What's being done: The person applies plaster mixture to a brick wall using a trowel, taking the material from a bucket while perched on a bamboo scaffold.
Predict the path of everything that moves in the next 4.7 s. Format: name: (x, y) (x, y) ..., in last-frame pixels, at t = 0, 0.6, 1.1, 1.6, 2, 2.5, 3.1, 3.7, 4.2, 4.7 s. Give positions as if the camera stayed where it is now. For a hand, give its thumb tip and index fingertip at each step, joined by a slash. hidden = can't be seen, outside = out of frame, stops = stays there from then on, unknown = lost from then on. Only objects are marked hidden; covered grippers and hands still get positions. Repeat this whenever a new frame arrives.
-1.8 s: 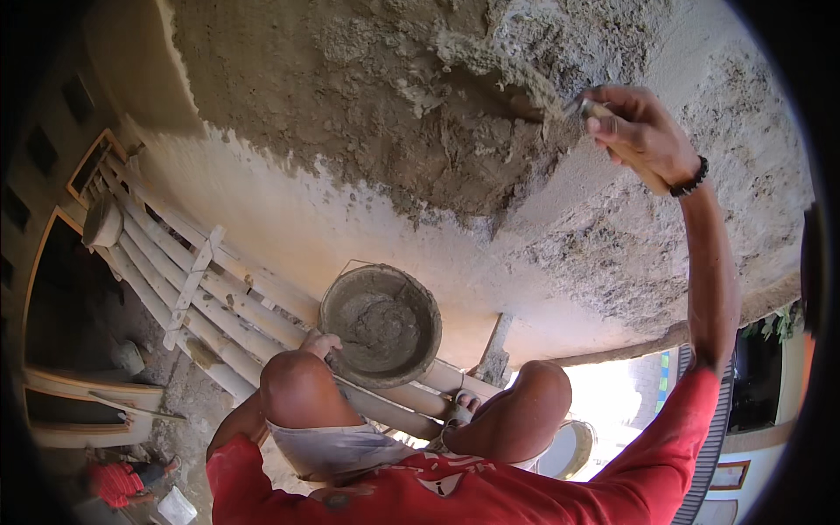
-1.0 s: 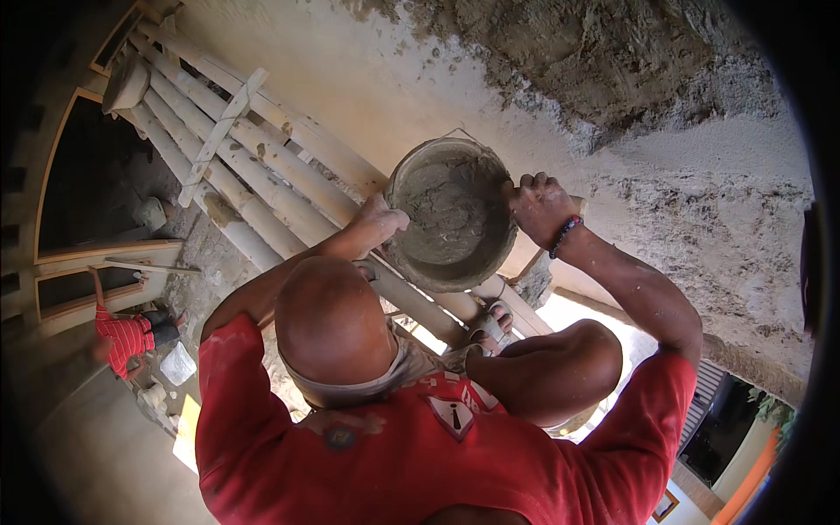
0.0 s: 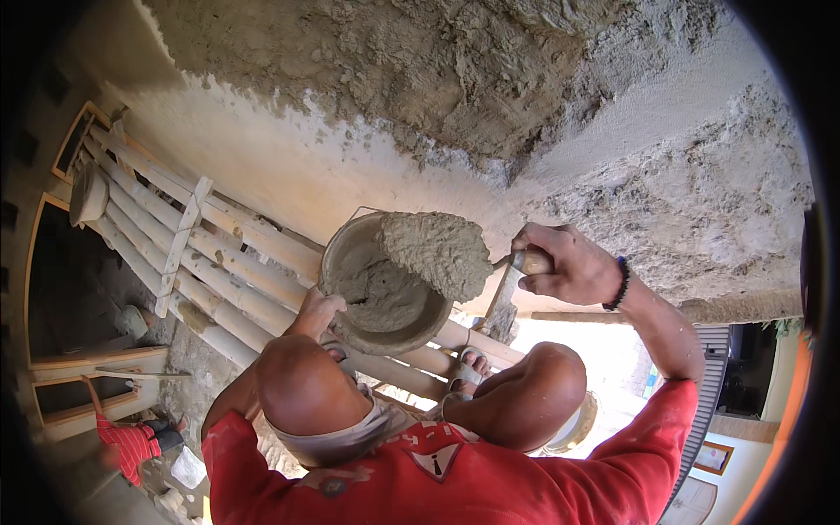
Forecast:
metal trowel with wooden handle: (466, 262) (638, 105) (512, 162) (607, 82) (660, 147) (613, 118) (412, 257) (426, 258) (455, 254) (415, 304)
gray mortar bucket: (385, 286) (382, 279) (383, 279) (381, 276) (376, 272) (384, 273) (401, 286) (408, 291) (403, 280) (400, 279)
left hand: (342, 306)/(346, 287) (335, 300)/(336, 293) (338, 301)/(341, 289) (334, 297)/(329, 291) (328, 293)/(328, 287) (337, 292)/(336, 292) (363, 295)/(367, 290) stops
right hand: (530, 284)/(524, 253) (672, 154)/(662, 124) (560, 184)/(557, 166) (662, 130)/(663, 103) (736, 227)/(711, 142) (659, 173)/(643, 137) (445, 278)/(432, 262) (446, 266)/(438, 250) (501, 275)/(487, 258) (445, 315)/(440, 304)

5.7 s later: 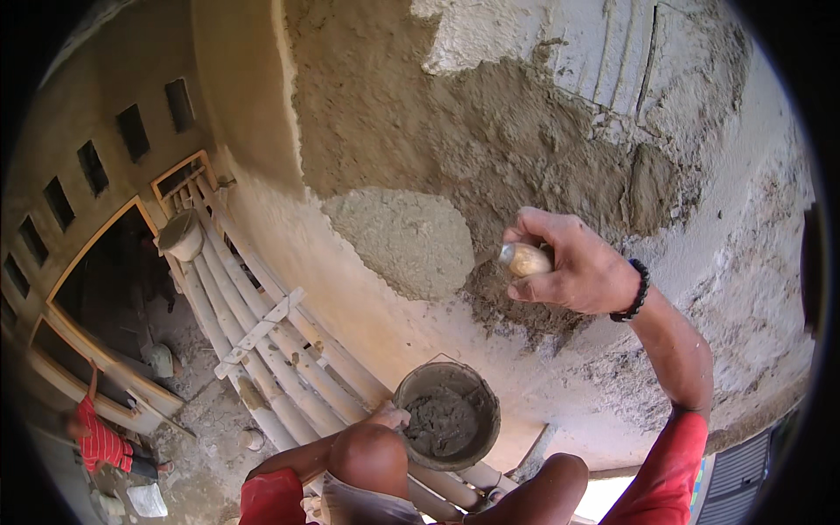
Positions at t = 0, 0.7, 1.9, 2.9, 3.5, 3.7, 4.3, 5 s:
metal trowel with wooden handle: (446, 252) (523, 159) (423, 398) (686, 70) (434, 357) (434, 366) (411, 398) (400, 301)
gray mortar bucket: (446, 415) (446, 410) (400, 387) (382, 385) (387, 382) (392, 375) (395, 379) (368, 375)
left hand: (403, 423)/(404, 420) (411, 416)/(409, 417) (363, 401)/(365, 386) (348, 410)/(350, 398) (356, 397)/(358, 377) (359, 385)/(364, 364) (365, 393)/(367, 370) (337, 397)/(335, 381)
right hand: (514, 293)/(514, 253) (558, 178)/(560, 176) (461, 407)/(453, 395) (642, 12)/(647, 27) (468, 358)/(466, 352) (452, 371)/(453, 367) (438, 404)/(430, 393) (451, 323)/(447, 291)

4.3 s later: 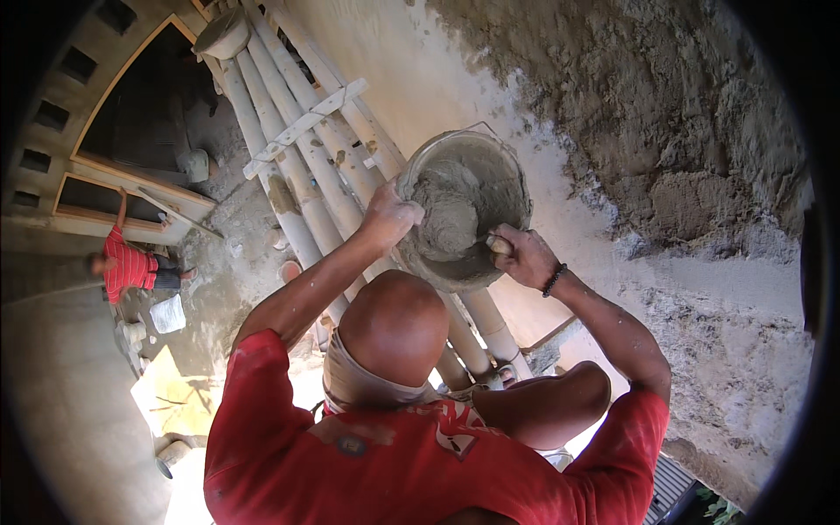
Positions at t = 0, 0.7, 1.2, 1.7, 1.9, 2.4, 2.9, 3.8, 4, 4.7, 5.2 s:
metal trowel with wooden handle: (470, 236) (516, 116) hidden (625, 18) (536, 175) (512, 177) (544, 217) (547, 195) (604, 152) hidden hidden
gray mortar bucket: (463, 210) (427, 194) (386, 199) (403, 193) (440, 187) (490, 198) (484, 225) (537, 146) (583, 86) (368, 80) (445, 131)
left hand: (422, 217)/(431, 189) (384, 213)/(386, 192) (341, 227)/(340, 213) (362, 215)/(362, 185) (389, 203)/(395, 171) (445, 203)/(456, 170) (434, 216)/(451, 188) (459, 158)/(465, 110) (478, 102)/(477, 55) (204, 146)/(233, 79) (298, 199)/(297, 132)
right hand: (498, 255)/(493, 238) (574, 174)/(581, 131) unknown

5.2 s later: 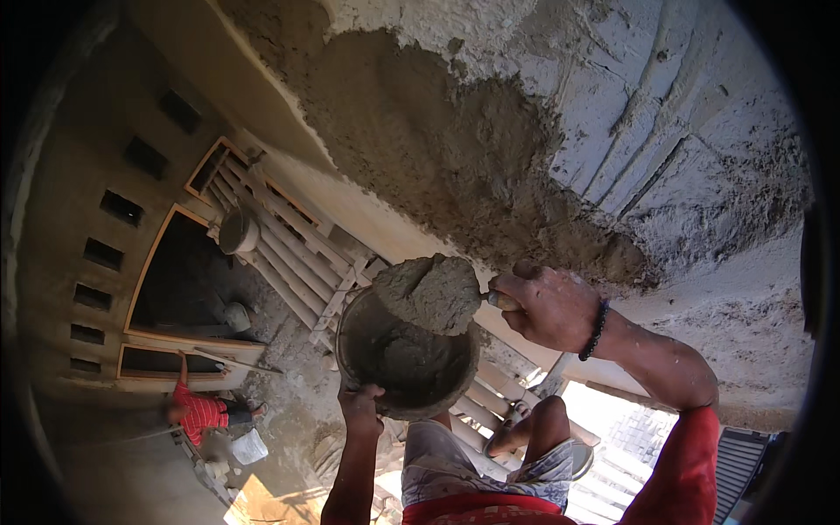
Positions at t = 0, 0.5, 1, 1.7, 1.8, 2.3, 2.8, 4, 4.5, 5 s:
metal trowel with wooden handle: (453, 295) (493, 292) (485, 254) (570, 37) (562, 178) (512, 352) (460, 319) (458, 328) (448, 350) (435, 334)
gray mortar bucket: (407, 352) (431, 345) (433, 356) (431, 371) (436, 367) (457, 342) (445, 312) (444, 332) (434, 332) (425, 332)
left hand: (377, 389)/(366, 367) (394, 381)/(387, 370) (404, 391)/(395, 366) (396, 407)/(386, 382) (399, 405)/(389, 379) (423, 375)/(417, 343) (418, 330)/(418, 306) (424, 339)/(422, 324) (412, 352)/(407, 334) (406, 355)/(402, 343)
right hand: (514, 313)/(505, 293) (543, 310)/(536, 290) (556, 275)/(550, 241) (642, 83)/(637, 74) (620, 203)/(614, 188) (535, 378)/(528, 365) (474, 339)/(473, 328) (475, 329)/(475, 326) (451, 356)/(454, 350) (444, 336)/(447, 334)

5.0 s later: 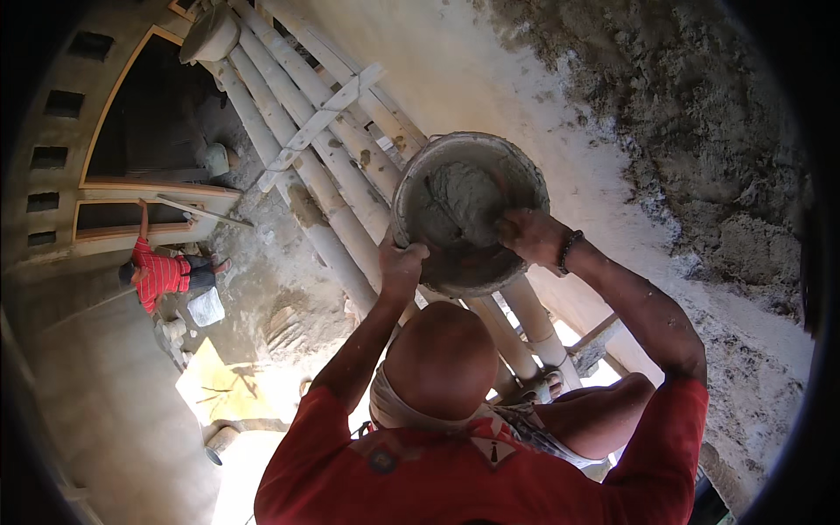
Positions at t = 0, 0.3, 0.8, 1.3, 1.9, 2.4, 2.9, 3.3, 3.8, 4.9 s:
metal trowel with wooden handle: (488, 223) (524, 199) (501, 244) (524, 249) (492, 227) (514, 218) (538, 194) (532, 238) (518, 242) (509, 241)
gray mortar bucket: (470, 213) (486, 210) (497, 220) (503, 211) (499, 211) (500, 210) (513, 212) (511, 218) (512, 210) (505, 218)
left hand: (422, 248)/(419, 222) (442, 233)/(439, 197) (448, 234)/(455, 194) (456, 224)/(462, 185) (446, 216)/(458, 178) (453, 219)/(463, 180) (480, 219)/(484, 182) (469, 229)/(472, 190) (476, 217)/(482, 179) (459, 224)/(470, 178)
right hand: (506, 234)/(507, 231) (549, 213)/(545, 199) (526, 263)/(529, 255) (531, 253)/(533, 247) (520, 253)/(519, 254) (535, 243)/(534, 237) (559, 215)/(555, 199) (547, 261)/(542, 251) (541, 265)/(537, 253) (533, 276)/(531, 267)

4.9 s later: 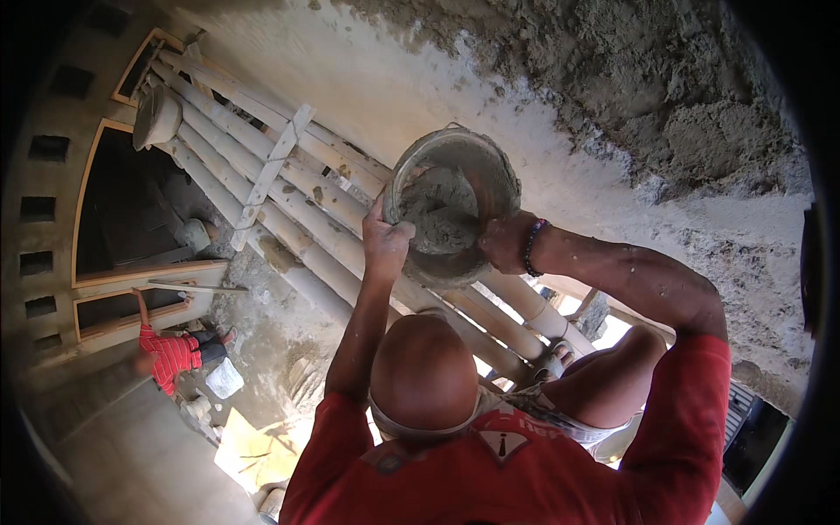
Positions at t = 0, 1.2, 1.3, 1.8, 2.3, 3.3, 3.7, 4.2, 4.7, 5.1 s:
metal trowel with wooden handle: (470, 230) (420, 204) (420, 204) (420, 204) (420, 204) (432, 208) (461, 215) (467, 222) (476, 221) (475, 220)
gray mortar bucket: (451, 207) (373, 187) (372, 183) (368, 175) (368, 177) (403, 196) (424, 203) (427, 205) (426, 200) (422, 199)
white water bucket: (614, 445) (614, 445) (614, 445) (614, 445) (605, 425) (654, 383) (644, 291) (588, 217) (562, 190) (558, 186)
left hand: (409, 226)/(408, 181) (324, 218)/(324, 208) (322, 221)/(322, 211) (327, 209)/(326, 205) (327, 211)/(327, 207) (355, 222)/(352, 214) (377, 233)/(369, 195) (390, 224)/(384, 186) (391, 213)/(386, 182) (386, 210)/(382, 179)
right hand: (499, 254)/(496, 247) (700, 396)/(711, 391) (658, 446)/(664, 447) (630, 450)/(651, 448) (614, 455)/(607, 468) (644, 426)/(646, 411) (672, 335)/(668, 312) (652, 243)/(637, 217) (632, 197)/(614, 172) (627, 193)/(607, 170)

